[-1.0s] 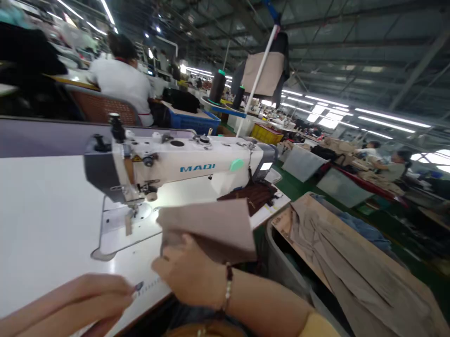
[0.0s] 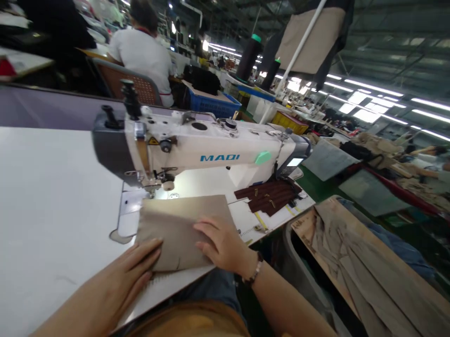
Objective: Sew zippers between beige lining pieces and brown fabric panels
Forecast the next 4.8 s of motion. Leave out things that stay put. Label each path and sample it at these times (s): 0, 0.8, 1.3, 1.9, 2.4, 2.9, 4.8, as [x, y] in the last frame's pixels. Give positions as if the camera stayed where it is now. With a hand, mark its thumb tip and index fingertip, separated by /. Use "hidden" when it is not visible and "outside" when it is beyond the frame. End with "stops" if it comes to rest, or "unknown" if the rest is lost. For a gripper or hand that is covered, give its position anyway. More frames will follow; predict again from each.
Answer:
beige lining piece: [181, 231] [182, 230] [191, 240] [185, 242] [177, 239] [176, 239] [187, 222]
left hand: [148, 271]/[163, 252] [122, 266]/[134, 265] [148, 231]/[159, 220] [151, 215]/[147, 208] [142, 292]/[162, 278] [135, 315]/[164, 303] [153, 284]/[159, 276]
right hand: [191, 253]/[192, 230] [200, 247]/[204, 251] [171, 252]/[156, 244] [156, 231]/[152, 211] [158, 225]/[146, 212] [157, 226]/[145, 215] [162, 257]/[156, 262]

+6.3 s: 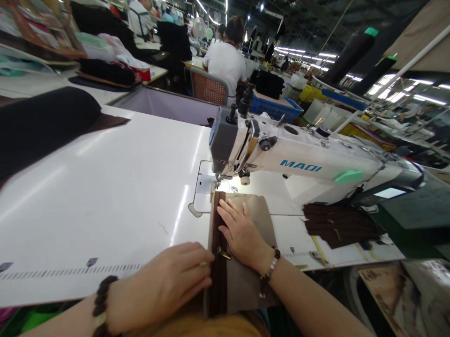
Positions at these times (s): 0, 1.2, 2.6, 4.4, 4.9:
beige lining piece: [246, 253] [245, 241] [245, 237] [244, 200] [244, 200]
brown zipper with brass pull: [219, 251] [225, 237] [220, 232] [218, 213] [218, 213]
left hand: [212, 274]/[213, 279] [219, 212]/[222, 197] [216, 287]/[223, 269] outside outside
right hand: [222, 225]/[216, 210] [225, 212]/[218, 196] [223, 213]/[217, 196] unknown

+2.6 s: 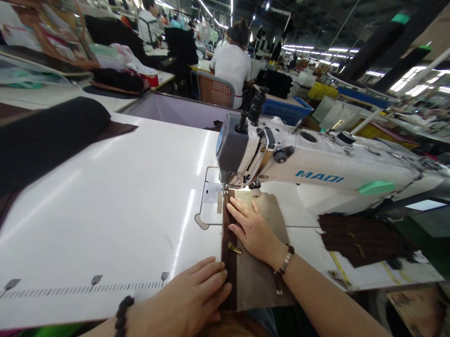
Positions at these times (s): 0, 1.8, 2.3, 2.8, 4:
beige lining piece: [257, 255] [255, 212] stops
brown zipper with brass pull: [230, 247] [227, 226] stops
brown fabric panel with slit: hidden outside outside outside [152, 203]
left hand: [227, 315]/[233, 292] outside [4, 188]/outside outside [188, 263]/[209, 235]

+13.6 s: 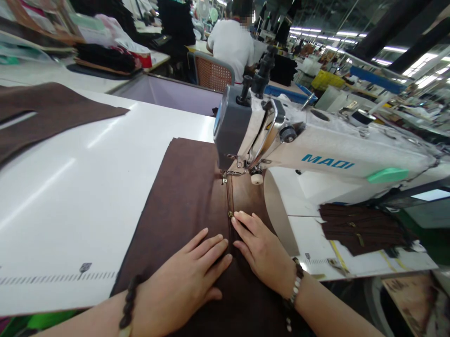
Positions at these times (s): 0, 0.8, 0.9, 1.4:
beige lining piece: [278, 213] [272, 196] [272, 195] [271, 186]
brown zipper with brass pull: [231, 211] [229, 191] [229, 189] [229, 184]
brown fabric panel with slit: [214, 234] [210, 211] [210, 208] [211, 194]
left hand: [227, 293]/[232, 259] [221, 234]/[230, 220] [220, 230]/[230, 217] [220, 215]/[228, 207]
right hand: [239, 238]/[230, 219] [231, 205]/[229, 189] [231, 202]/[228, 187] [232, 191]/[228, 180]

